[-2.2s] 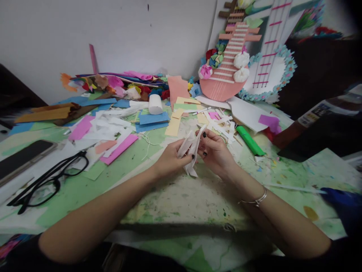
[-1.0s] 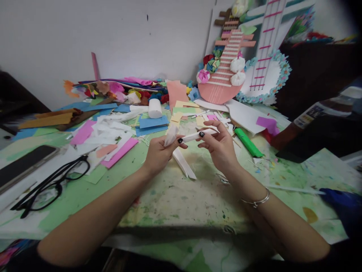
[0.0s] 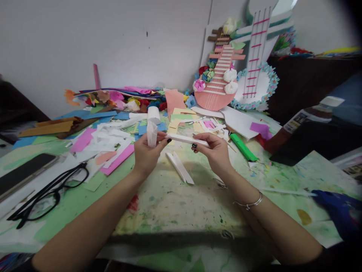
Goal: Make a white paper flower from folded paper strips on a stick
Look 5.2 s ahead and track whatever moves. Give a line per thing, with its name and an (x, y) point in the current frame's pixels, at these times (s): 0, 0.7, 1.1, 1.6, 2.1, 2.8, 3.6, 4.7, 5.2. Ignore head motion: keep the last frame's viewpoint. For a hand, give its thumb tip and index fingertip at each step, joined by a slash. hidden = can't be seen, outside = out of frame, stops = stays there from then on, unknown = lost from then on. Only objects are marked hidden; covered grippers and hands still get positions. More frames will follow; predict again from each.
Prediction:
bunch of folded white paper petals: (152, 133) (154, 138) (148, 133) (147, 132) (148, 133) (149, 132) (152, 135) (150, 134) (159, 141)
folded white paper strip: (187, 140) (189, 139) (183, 135) (183, 137) (182, 137) (182, 137) (181, 143) (180, 143) (178, 144)
left hand: (170, 138)/(165, 136) (170, 140)/(169, 136) (165, 135)/(163, 132) (165, 135)/(163, 131) (164, 135)/(163, 131) (169, 138)/(167, 134) (172, 141)/(170, 140) (171, 140)/(168, 133) (179, 144)/(177, 142)
right hand: (194, 145)/(195, 139) (194, 144)/(195, 138) (203, 135)/(201, 134) (201, 137)/(200, 138) (202, 137)/(201, 139) (196, 141)/(194, 141) (192, 147)/(190, 143) (192, 145)/(190, 138) (188, 149)/(186, 145)

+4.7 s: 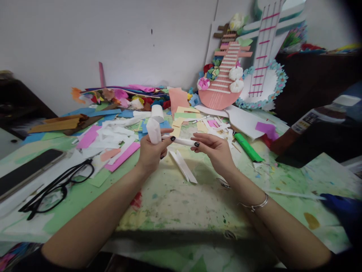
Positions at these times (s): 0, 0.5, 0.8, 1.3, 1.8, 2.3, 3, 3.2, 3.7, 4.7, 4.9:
bunch of folded white paper petals: (154, 131) (163, 139) (166, 140) (169, 147) (169, 146) (168, 148) (177, 142) (177, 141) (170, 149) (169, 144) (170, 144)
left hand: (175, 138)/(172, 131) (183, 142)/(181, 140) (186, 145)/(181, 147) (174, 134)/(175, 144) (173, 140)/(177, 142) (177, 139)/(178, 144) (182, 139)/(189, 148) (187, 142)/(188, 148) (174, 139)/(173, 145) (177, 143)/(175, 150) (178, 143)/(175, 149)
right hand: (196, 144)/(194, 137) (192, 148)/(190, 144) (186, 153)/(186, 151) (191, 149)/(195, 147) (192, 148)/(196, 146) (192, 152)/(193, 149) (184, 159)/(180, 161) (183, 158)/(177, 160) (193, 152)/(189, 153) (178, 161)/(175, 163) (180, 159)/(178, 164)

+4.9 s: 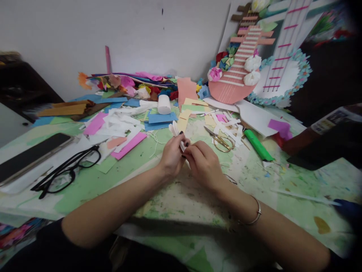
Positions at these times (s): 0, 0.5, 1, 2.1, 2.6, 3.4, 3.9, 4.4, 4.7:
bunch of folded white paper petals: (178, 136) (174, 140) (200, 147) (179, 136) (177, 140) (177, 129) (177, 130) (181, 133) (181, 134)
folded white paper strip: (192, 163) (192, 163) (192, 163) (192, 163) (189, 158) (198, 142) stops
left hand: (186, 136)/(183, 141) (177, 129)/(175, 136) (208, 151)/(198, 160) (185, 144)/(178, 149) (181, 149)/(173, 152) (194, 135)/(187, 137) (193, 134)/(185, 137) (191, 137)/(189, 141) (192, 137)/(187, 142)
right hand: (188, 152)/(185, 157) (241, 126)/(240, 136) (206, 143)/(203, 134) (196, 150)/(198, 151) (195, 156)/(196, 159) (204, 142)/(205, 143) (203, 143)/(204, 143) (197, 146)/(196, 148) (197, 145)/(197, 148)

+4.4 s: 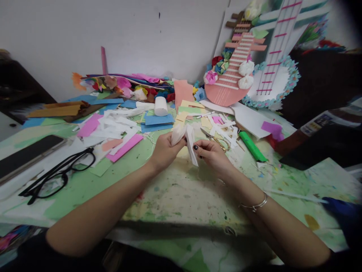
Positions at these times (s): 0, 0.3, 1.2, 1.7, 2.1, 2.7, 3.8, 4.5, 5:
bunch of folded white paper petals: (178, 135) (177, 136) (179, 137) (179, 137) (179, 138) (180, 139) (181, 140) (182, 141) (176, 139)
folded white paper strip: (191, 145) (192, 145) (192, 147) (195, 146) (195, 147) (196, 149) (190, 152) (192, 151) (199, 141)
left hand: (188, 139)/(185, 142) (188, 139)/(183, 144) (190, 143)/(184, 146) (192, 142)/(189, 145) (191, 142)/(190, 142) (195, 145)/(190, 146) (197, 146)/(192, 145) (192, 149)/(191, 149) (186, 147)/(186, 146)
right hand: (193, 148)/(192, 150) (194, 147)/(194, 149) (193, 145)/(192, 146) (199, 145)/(196, 146) (198, 145)/(196, 145) (196, 146)/(198, 143) (204, 142)/(201, 137) (205, 142)/(206, 142) (214, 135)/(215, 134)

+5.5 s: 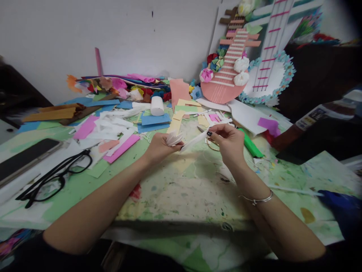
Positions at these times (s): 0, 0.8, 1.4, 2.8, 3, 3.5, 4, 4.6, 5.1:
folded white paper strip: (197, 139) (189, 148) stops
left hand: (181, 147)/(181, 146) (174, 149)/(171, 153) (177, 153)/(175, 152) (175, 149)/(173, 151) (173, 147)/(174, 147) (175, 152)/(179, 151) (176, 150)/(176, 150) (175, 146)/(176, 147) (176, 148)/(179, 149)
right hand: (209, 133)/(210, 132) (201, 148)/(199, 147) (202, 151)/(199, 149) (202, 151)/(201, 150) (202, 149)/(201, 149) (202, 148)/(201, 148) (202, 148)/(201, 148) (201, 149)/(199, 147) (201, 149)/(196, 146)

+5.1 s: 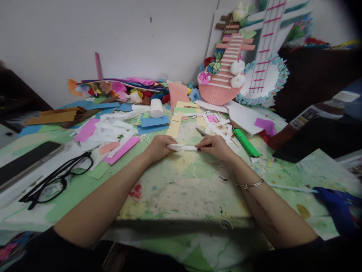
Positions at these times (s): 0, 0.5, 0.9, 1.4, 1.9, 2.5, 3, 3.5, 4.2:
bunch of folded white paper petals: (174, 147) (174, 137) (173, 134) (173, 136) (173, 137) (184, 141) (185, 148) stops
folded white paper strip: (187, 149) (190, 142) (192, 140) (192, 143) (192, 145) (181, 157) (181, 163) (178, 163) hidden
left hand: (175, 149)/(179, 150) (178, 146)/(177, 145) (181, 146)/(178, 145) (180, 146)/(179, 145) (181, 147)/(179, 146) (188, 144)/(187, 155) (196, 150)/(190, 162) (193, 153)/(186, 161) (190, 142)/(190, 154)
right hand: (200, 149)/(195, 147) (201, 140)/(201, 138) (204, 137)/(202, 133) (198, 143)/(194, 140) (197, 147)/(194, 142) (191, 151)/(186, 151) (193, 151)/(193, 149) (192, 146)/(195, 143) (193, 144)/(196, 139)

